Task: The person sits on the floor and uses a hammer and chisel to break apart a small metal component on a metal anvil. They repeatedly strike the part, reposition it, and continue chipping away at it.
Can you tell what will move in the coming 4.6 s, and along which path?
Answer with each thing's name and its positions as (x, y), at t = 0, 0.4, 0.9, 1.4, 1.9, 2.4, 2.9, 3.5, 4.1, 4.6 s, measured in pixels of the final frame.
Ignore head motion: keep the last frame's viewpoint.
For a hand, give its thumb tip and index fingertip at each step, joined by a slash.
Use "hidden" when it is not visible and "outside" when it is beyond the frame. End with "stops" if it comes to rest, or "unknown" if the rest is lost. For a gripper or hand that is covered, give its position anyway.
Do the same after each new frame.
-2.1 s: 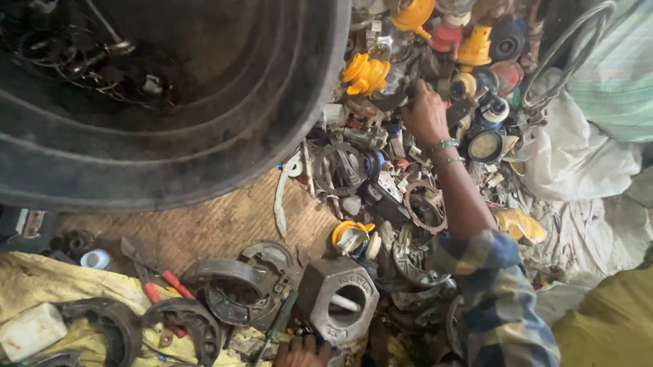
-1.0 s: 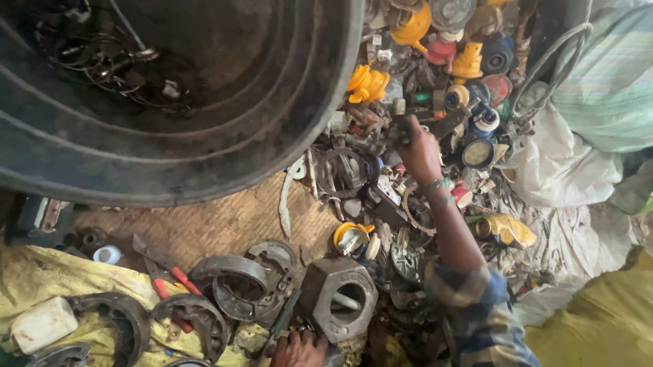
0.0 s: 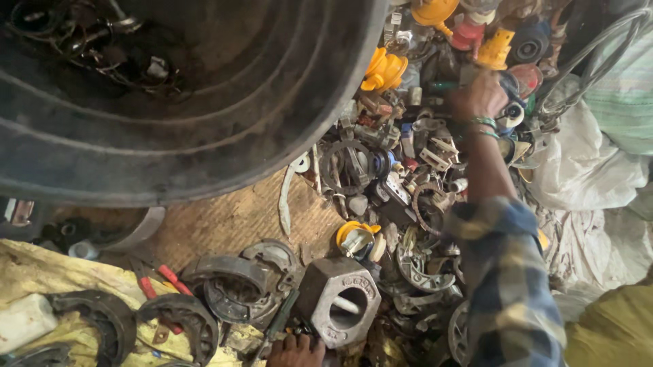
ribbed silver brake shoe: (464, 87) (490, 112) (210, 226) hidden hidden hidden hidden hidden hidden hidden
joined pair of silver brake shoes: hidden hidden hidden hidden hidden hidden hidden (488, 87) (251, 215) (251, 215)
red and white gas regulator: (466, 34) (466, 34) (466, 34) (466, 34) (466, 34) (466, 34) (466, 34) (466, 34) (466, 34) (425, 97)
left hand: (316, 350)/(312, 347) (314, 356)/(314, 346) (316, 359)/(314, 352) (318, 354)/(314, 351) (317, 353)/(309, 354) (318, 345)/(310, 343) (321, 338)/(311, 336) (317, 353)/(313, 346) (325, 349)/(322, 343) (324, 353)/(319, 351)
right hand: (457, 89)/(478, 75) (512, 112)/(525, 98) (454, 91)/(456, 87) (449, 74)/(455, 80) (446, 83)/(447, 76) (437, 70)/(441, 73) (435, 43)/(439, 42) (501, 97)/(507, 100) (434, 106)/(459, 76) (404, 93)/(437, 87)

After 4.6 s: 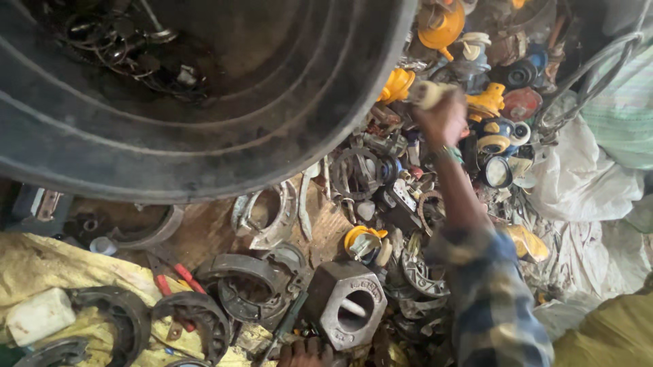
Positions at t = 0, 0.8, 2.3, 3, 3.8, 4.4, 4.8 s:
wide grey brake shoe: hidden hidden (442, 77) (418, 65) (233, 246) stops
left hand: (325, 349)/(320, 347) (320, 346)/(314, 354) (338, 358)/(339, 332) (342, 357)/(340, 348) (329, 348)/(330, 332) (331, 359)/(332, 333) (329, 347)/(331, 335)
right hand: (411, 93)/(444, 88) (430, 99)/(425, 93) (429, 85)/(427, 74) (415, 74)/(419, 71) (443, 103)/(431, 99) (495, 27)/(491, 34) (385, 100)/(393, 95)

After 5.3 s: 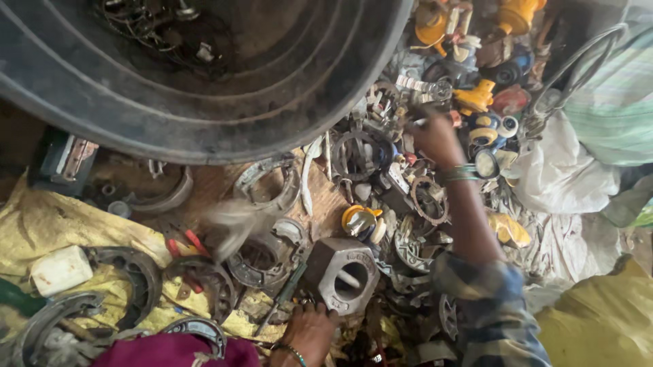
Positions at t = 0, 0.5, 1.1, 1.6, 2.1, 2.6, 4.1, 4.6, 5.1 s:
small pale rectangular metal piece: hidden hidden (427, 115) (466, 104) (402, 81) stops
large grey brake shoe: hidden hidden hidden hidden hidden hidden (380, 121) (483, 105) (406, 136)
left hand: (326, 328)/(327, 316) (325, 334)/(327, 320) (320, 334)/(325, 319) (321, 333)/(323, 320) (320, 334)/(326, 317) (325, 325)/(328, 313) (325, 312)/(330, 304) (323, 310)/(327, 301) (321, 317)/(327, 303)
right hand: (401, 118)/(411, 106) (438, 96)/(432, 88) (409, 138)/(397, 126) (487, 95)/(494, 97) (402, 143)/(411, 144) (439, 132)/(432, 128) (395, 113)/(412, 97) (489, 106)/(504, 93) (461, 139)/(471, 126)

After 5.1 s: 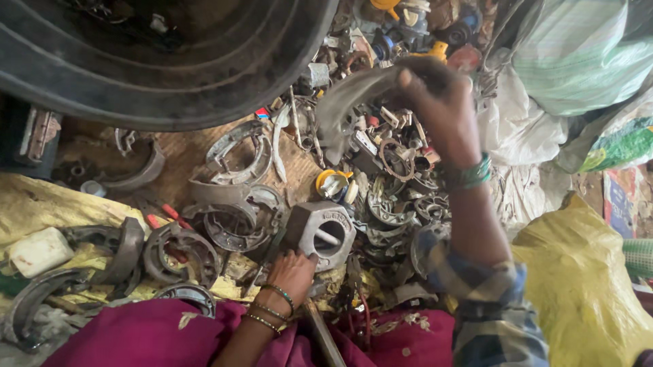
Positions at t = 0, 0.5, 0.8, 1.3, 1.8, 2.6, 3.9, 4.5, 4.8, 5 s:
finned metal block with white plate: (363, 156) (360, 155) (379, 136) (381, 191) (346, 278) (334, 311) (332, 291) (196, 254) (270, 266) (284, 278)
large grey brake shoe: (357, 90) (93, 297) stops
left hand: (304, 276)/(309, 263) (305, 270)/(307, 266) (305, 268)/(306, 265) (357, 274)/(335, 213) (331, 302)/(320, 273) (307, 290)/(320, 283) (332, 300)/(331, 264) (167, 264)/(196, 234) (239, 265)/(251, 230) (247, 270)/(276, 243)
right hand: (402, 82)/(410, 69) (347, 161)/(358, 135) (388, 132)/(390, 121) (402, 202)/(400, 188) (396, 341)/(401, 291) (379, 353)/(388, 300) (364, 287)/(361, 271) (370, 271)/(366, 262) (295, 265)/(285, 256) (274, 252)/(265, 238)

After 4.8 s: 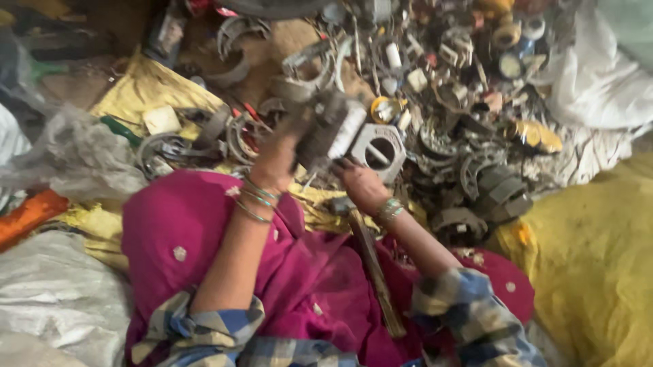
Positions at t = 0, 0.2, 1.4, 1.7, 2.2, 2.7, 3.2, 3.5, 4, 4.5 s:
finned metal block with white plate: (329, 133) (339, 140) (351, 161) (352, 164) (353, 163) (350, 155) stops
green-handled screwdriver: hidden hidden (396, 173) (401, 175) (401, 177) (393, 189) (398, 184) (398, 180) (406, 186) (407, 181)
left hand: (304, 117)/(317, 100) (310, 119)/(336, 108) (353, 149)/(354, 146) (356, 151)/(356, 144) (359, 153)/(356, 138) (362, 161)/(359, 131) (366, 167)/(360, 132) stops
right hand: (348, 183)/(339, 176) (330, 174)/(324, 160) (412, 189)/(410, 178) (412, 186)/(409, 175) (410, 188)/(407, 176) (401, 191)/(391, 202) (401, 193)/(404, 179) (401, 192)/(406, 177) (407, 188)/(414, 185) (407, 187)/(414, 184)

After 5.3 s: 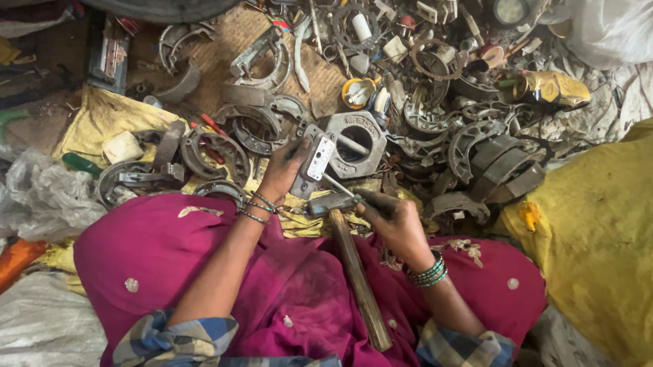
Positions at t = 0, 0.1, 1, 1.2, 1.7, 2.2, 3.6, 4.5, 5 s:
finned metal block with white plate: (313, 161) (313, 162) (310, 159) (308, 155) (312, 158) (309, 156) (336, 128) (335, 137) (342, 148)
green-handled screwdriver: (356, 197) (353, 198) (344, 205) (342, 205) (348, 208) (346, 204) (376, 180) (374, 172) (376, 169)
left hand: (308, 144)/(313, 145) (309, 144)/(314, 146) (322, 158)/(313, 133) (322, 159)/(311, 131) (329, 165)/(314, 133) (326, 162)/(312, 134) (353, 131)/(335, 96) (318, 114)/(343, 120) (330, 124)/(346, 130)
right hand: (360, 209)/(360, 191) (357, 210)/(357, 192) (348, 213)/(346, 196) (348, 221)/(346, 199) (355, 205)/(358, 213) (347, 220)/(352, 200) (377, 189)/(386, 181) (376, 187)/(386, 170) (378, 181)/(382, 160)

